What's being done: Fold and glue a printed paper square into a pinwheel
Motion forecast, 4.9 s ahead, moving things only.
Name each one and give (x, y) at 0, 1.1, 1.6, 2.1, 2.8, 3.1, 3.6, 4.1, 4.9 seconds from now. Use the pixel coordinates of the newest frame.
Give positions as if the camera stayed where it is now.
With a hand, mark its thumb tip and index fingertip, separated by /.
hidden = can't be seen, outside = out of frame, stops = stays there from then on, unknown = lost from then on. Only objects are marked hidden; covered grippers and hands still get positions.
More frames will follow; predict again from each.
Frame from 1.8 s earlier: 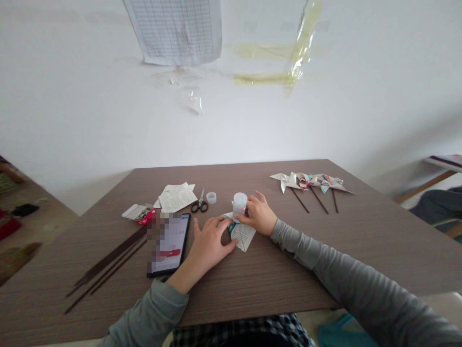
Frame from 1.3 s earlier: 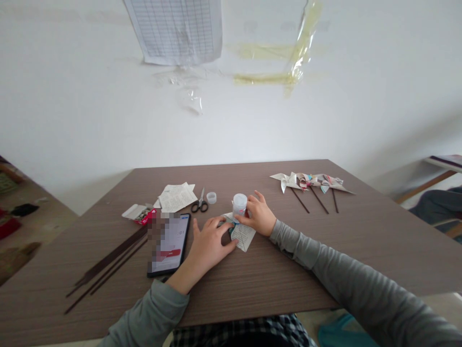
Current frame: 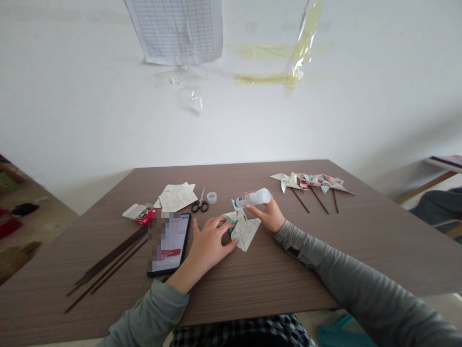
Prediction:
white glue bottle with blue top: (253, 199) (253, 193) (250, 193) (251, 194) (229, 186) (223, 185) stops
printed paper pinwheel: (241, 227) (241, 227) (241, 227) (240, 228) (229, 228) (229, 228) (229, 228) (234, 223) (235, 223)
left hand: (234, 241)/(235, 230) (232, 240)/(235, 229) (231, 240)/(235, 229) (231, 240)/(233, 230) (216, 235)/(223, 227) (216, 235)/(222, 227) (216, 235)/(222, 226) (226, 238)/(228, 226) (230, 235)/(230, 226)
right hand: (242, 206)/(242, 200) (254, 199)/(242, 195) (254, 199)/(248, 201) (247, 204)/(249, 190) (225, 196)/(227, 187) (219, 195)/(221, 185) (222, 196)/(220, 182) (244, 208)/(239, 200) (243, 238)/(240, 230)

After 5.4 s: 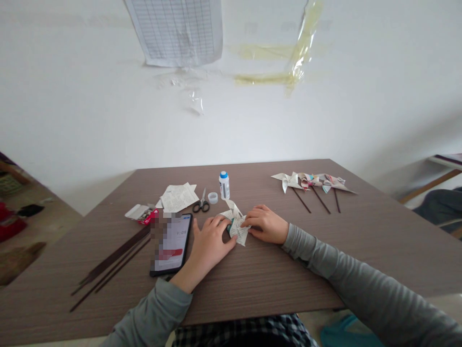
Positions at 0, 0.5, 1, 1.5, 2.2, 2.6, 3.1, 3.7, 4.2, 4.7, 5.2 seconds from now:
right hand: (248, 229)/(239, 230) (246, 224)/(238, 229) (244, 222)/(238, 219) stops

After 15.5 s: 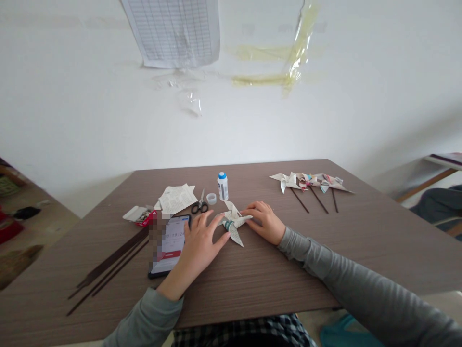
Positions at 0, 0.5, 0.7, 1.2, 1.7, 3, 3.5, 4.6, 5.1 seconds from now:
left hand: (223, 232)/(224, 216) (181, 215)/(183, 212) (157, 208)/(159, 212) (141, 207)/(147, 214) (144, 210)/(151, 218) (206, 208)/(206, 212) (227, 214)/(231, 218) (231, 216)/(234, 219) (232, 218)/(235, 221)
right hand: (245, 220)/(236, 215) (251, 218)/(244, 214) (252, 217)/(245, 214) (253, 217)/(245, 214) (253, 218)/(246, 215) (250, 215)/(244, 213) (239, 219)/(237, 220) (236, 218)/(236, 219) (235, 218)/(236, 220)

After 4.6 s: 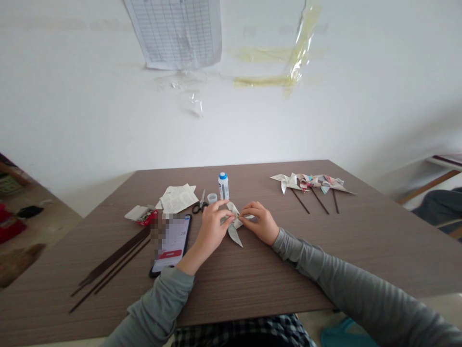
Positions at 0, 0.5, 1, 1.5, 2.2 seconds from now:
left hand: (231, 216)/(235, 219) (233, 218)/(236, 221) (228, 215)/(233, 217) (225, 216)/(225, 215) (226, 213)/(229, 212)

